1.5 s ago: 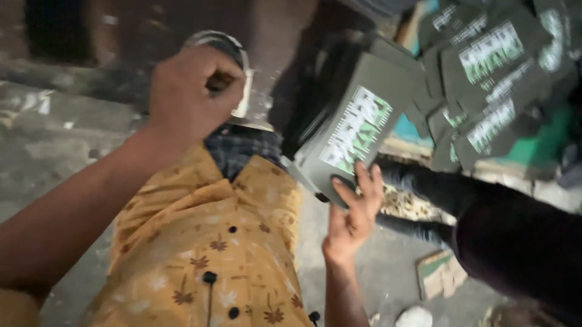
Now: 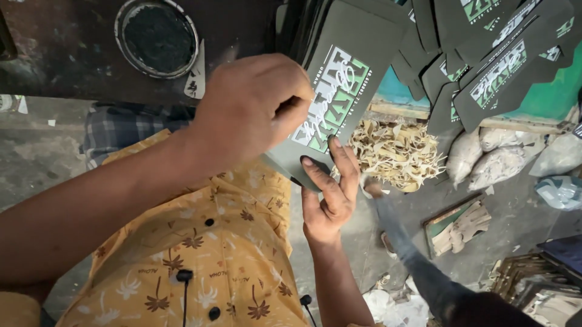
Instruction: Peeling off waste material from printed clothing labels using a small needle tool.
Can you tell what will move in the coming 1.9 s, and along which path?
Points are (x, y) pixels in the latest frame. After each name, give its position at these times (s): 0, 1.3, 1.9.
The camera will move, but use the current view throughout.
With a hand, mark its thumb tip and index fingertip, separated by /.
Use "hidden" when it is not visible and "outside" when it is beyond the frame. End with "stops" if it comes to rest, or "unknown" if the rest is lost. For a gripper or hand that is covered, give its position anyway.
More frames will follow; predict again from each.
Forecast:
left hand: (309, 100)/(300, 97) (301, 131)/(292, 131) (302, 130)/(291, 134)

